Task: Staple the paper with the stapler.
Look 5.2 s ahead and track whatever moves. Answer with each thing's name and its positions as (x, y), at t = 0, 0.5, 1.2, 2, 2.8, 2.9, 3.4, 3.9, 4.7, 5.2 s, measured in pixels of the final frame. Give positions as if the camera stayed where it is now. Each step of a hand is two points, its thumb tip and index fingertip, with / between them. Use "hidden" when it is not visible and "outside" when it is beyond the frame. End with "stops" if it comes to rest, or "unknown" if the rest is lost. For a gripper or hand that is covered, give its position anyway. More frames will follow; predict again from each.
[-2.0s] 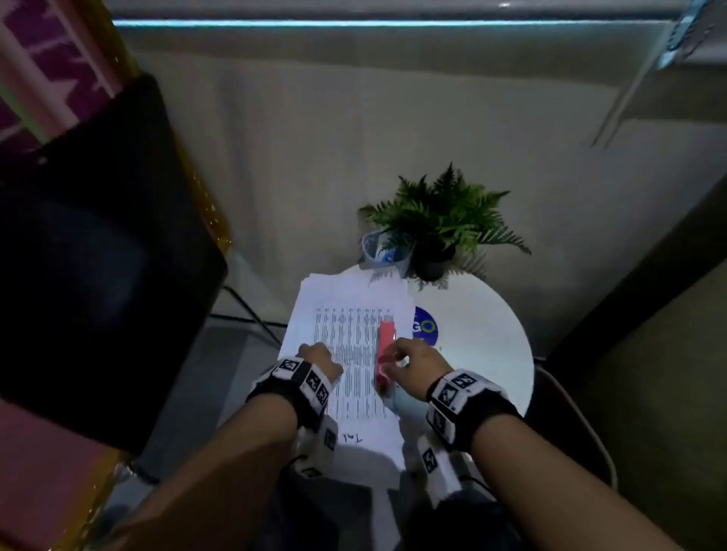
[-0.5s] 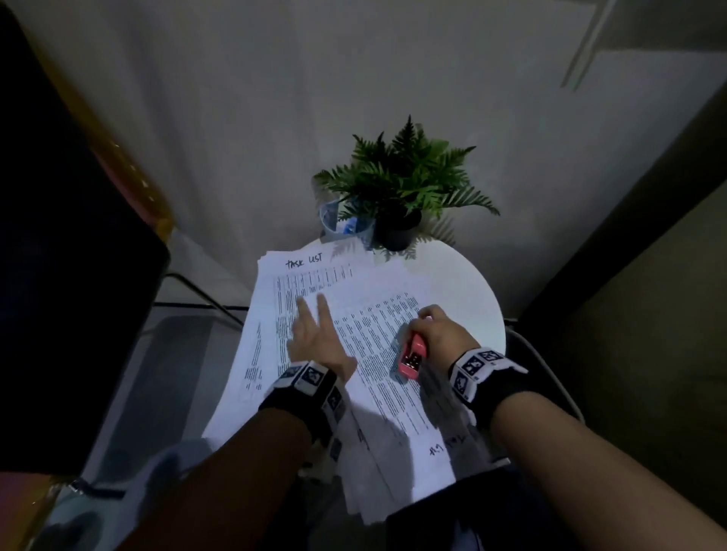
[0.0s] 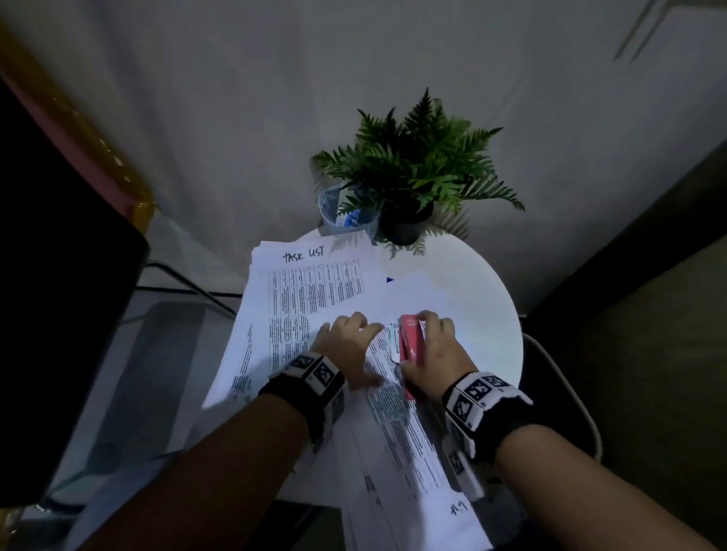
red stapler: (411, 347) (404, 312) (405, 307) (410, 306) (484, 322) stops
printed sheets with small handwritten title: (398, 415) (401, 408) (401, 406) (405, 408) (407, 392) (404, 391) (398, 394) (401, 397) (399, 404) (417, 410)
left hand: (384, 377)/(381, 322) (386, 353)/(389, 306) (385, 358)/(389, 311) (385, 357)/(390, 309) (376, 311)/(377, 308) (374, 315)/(375, 310) (370, 309)/(371, 306) (384, 297)/(382, 298) (370, 304)/(365, 301) (355, 301)/(350, 310)
right hand: (404, 364)/(413, 320) (410, 329)/(412, 301) (409, 321)/(414, 296) (407, 313)/(420, 300) (403, 310)/(408, 323) (395, 310)/(400, 325) (397, 318)/(396, 322) (398, 314)/(398, 318) (422, 298)/(425, 299) (621, 319)/(606, 326)

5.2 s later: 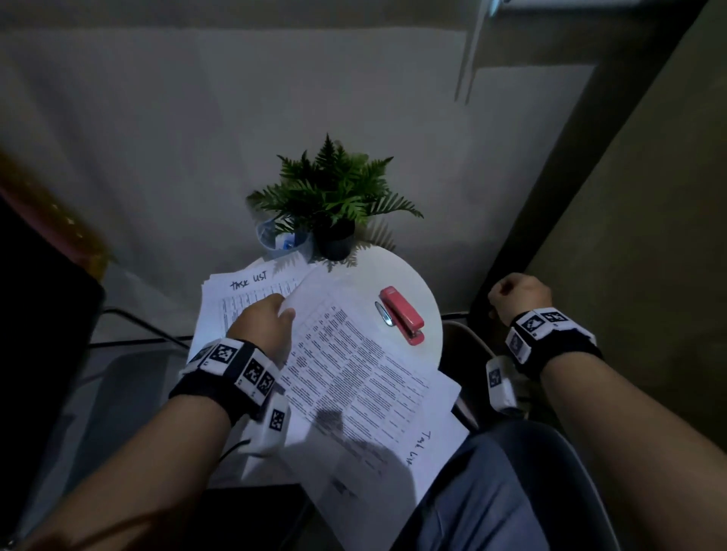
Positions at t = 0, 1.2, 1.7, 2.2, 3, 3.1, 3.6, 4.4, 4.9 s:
red stapler: (402, 314) (390, 305) (303, 321) (293, 338) (293, 338) (292, 336) (292, 334) (356, 314) (365, 313)
printed sheets with small handwritten title: (352, 386) (350, 383) (357, 392) (341, 406) (340, 405) (340, 405) (341, 407) (351, 386) (351, 387)
left hand: (289, 304)/(287, 313) (261, 347)/(259, 330) (274, 365)/(279, 350) (275, 363)/(285, 345) (275, 362)/(285, 342) (274, 363)/(285, 346) (274, 367)/(285, 343) (285, 357)/(268, 332) (282, 334)/(275, 330)
right hand: (499, 287)/(491, 295) (386, 309)/(407, 302) (313, 331)/(299, 300) (304, 352)/(285, 326) (304, 350)/(290, 327) (305, 350)/(289, 326) (299, 342)/(293, 328) (357, 322)/(366, 303) (350, 302)/(360, 294)

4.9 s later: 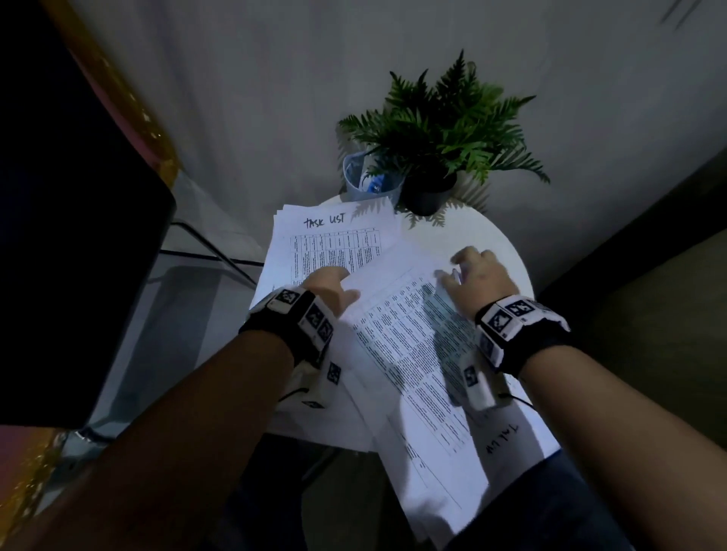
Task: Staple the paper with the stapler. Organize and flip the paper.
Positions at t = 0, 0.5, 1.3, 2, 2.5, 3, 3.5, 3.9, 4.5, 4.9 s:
red stapler: (458, 291) (481, 300) stops
printed sheets with small handwritten title: (423, 364) (388, 349) (389, 352) (398, 356) (399, 347) (395, 209) (401, 220) (393, 233) (388, 241) (406, 236)
left hand: (357, 290)/(348, 282) (353, 267)/(354, 264) (355, 265)/(358, 256) (337, 291)/(341, 278) (336, 275)/(342, 254) (319, 97)/(326, 45) (286, 159)/(239, 115) (310, 166)/(277, 144) (317, 209)/(297, 177) (363, 174)/(373, 156)
right hand: (443, 270)/(453, 263) (371, 262)/(374, 274) (374, 271)/(373, 283) (614, 288)/(614, 293) (620, 300)/(614, 306) (450, 221)/(514, 140) (487, 179)/(491, 169) (483, 185)/(495, 168) (442, 217)/(487, 179) (463, 189)/(463, 171)

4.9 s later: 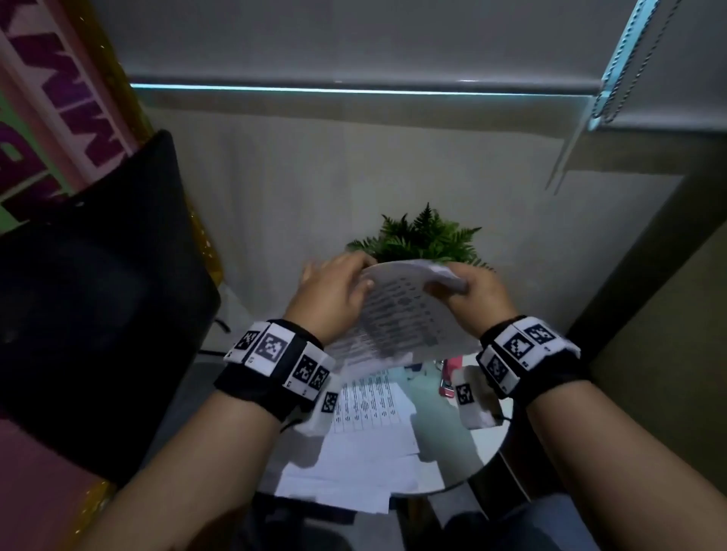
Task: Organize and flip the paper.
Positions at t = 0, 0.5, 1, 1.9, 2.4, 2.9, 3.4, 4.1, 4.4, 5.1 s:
printed sheets with small handwritten title: (395, 316) (381, 337) (380, 340) (383, 339) (382, 340) (382, 341) (411, 360) (411, 316) (412, 317) (396, 294)
left hand: (368, 279)/(373, 269) (300, 314)/(277, 297) (300, 333)/(288, 323) (306, 328)/(297, 318) (298, 324)/(288, 307) (291, 329)/(280, 304) (406, 315)/(423, 288) (342, 274)/(330, 241) (342, 277)/(330, 238) (347, 258)/(351, 247)
right hand: (429, 287)/(428, 276) (453, 335)/(472, 321) (459, 335)/(467, 325) (461, 329)/(477, 322) (469, 316)/(477, 320) (471, 324)/(483, 300) (443, 318)/(448, 299) (444, 320)/(451, 308) (455, 310)/(460, 296) (445, 278)/(523, 216)

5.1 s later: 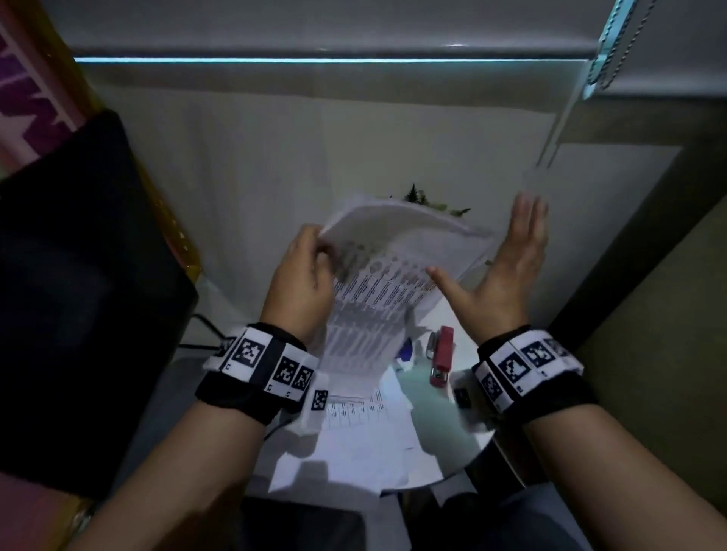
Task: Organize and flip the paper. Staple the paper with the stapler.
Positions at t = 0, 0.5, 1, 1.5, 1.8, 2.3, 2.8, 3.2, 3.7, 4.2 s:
red stapler: (442, 354) (442, 354) hidden hidden hidden hidden hidden (439, 341) (458, 298) (454, 303)
printed sheets with small handwritten title: (377, 286) (372, 312) (371, 317) (369, 322) (365, 329) (363, 342) (365, 363) (356, 372) (362, 376) (364, 391)
left hand: (323, 249)/(326, 236) (283, 298)/(222, 265) (300, 321)/(280, 309) (283, 317)/(274, 303) (279, 312)/(269, 308) (277, 320)/(268, 310) (378, 305)/(389, 284) (355, 320)/(362, 299) (363, 323)/(372, 310) (378, 332)/(388, 316)
right hand: (430, 267)/(514, 196) (465, 295)/(471, 289) (447, 314)/(454, 304) (446, 319)/(459, 314) (458, 319)/(462, 311) (451, 323)/(459, 306) (406, 324)/(407, 316) (430, 334)/(457, 334) (454, 312)/(473, 307) (440, 274)/(456, 283)

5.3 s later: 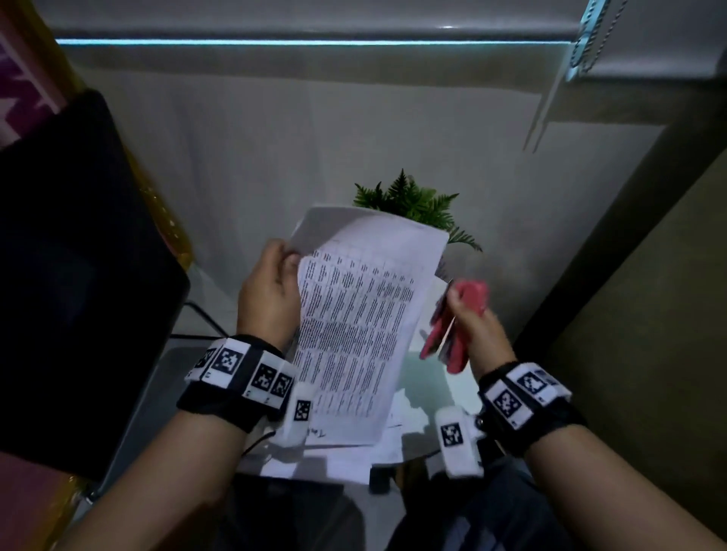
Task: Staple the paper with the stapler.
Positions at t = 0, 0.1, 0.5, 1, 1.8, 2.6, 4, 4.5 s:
red stapler: (460, 324) (439, 342) (463, 345) (480, 341) (444, 337) (462, 284) (353, 343) (345, 341)
printed sheets with small handwritten title: (352, 329) (356, 314) (410, 347) (445, 358) (447, 343) stops
printed sheets with bold TASK LIST title: (298, 296) (298, 296) (298, 296) (327, 358) (305, 336) (376, 352) (367, 412) (360, 407)
left hand: (294, 254)/(298, 254) (291, 251)/(291, 251) (311, 300)/(309, 298) (308, 357)/(263, 344) (279, 328)/(269, 328) (311, 286)/(278, 259) (330, 379)/(327, 340) (330, 382)/(328, 342)
right hand: (442, 285)/(440, 292) (415, 313)/(421, 311) (447, 311)/(449, 333) (462, 317)/(472, 339) (423, 306)/(431, 325) (440, 252)/(439, 265) (353, 352)/(363, 340) (351, 352)/(354, 340)

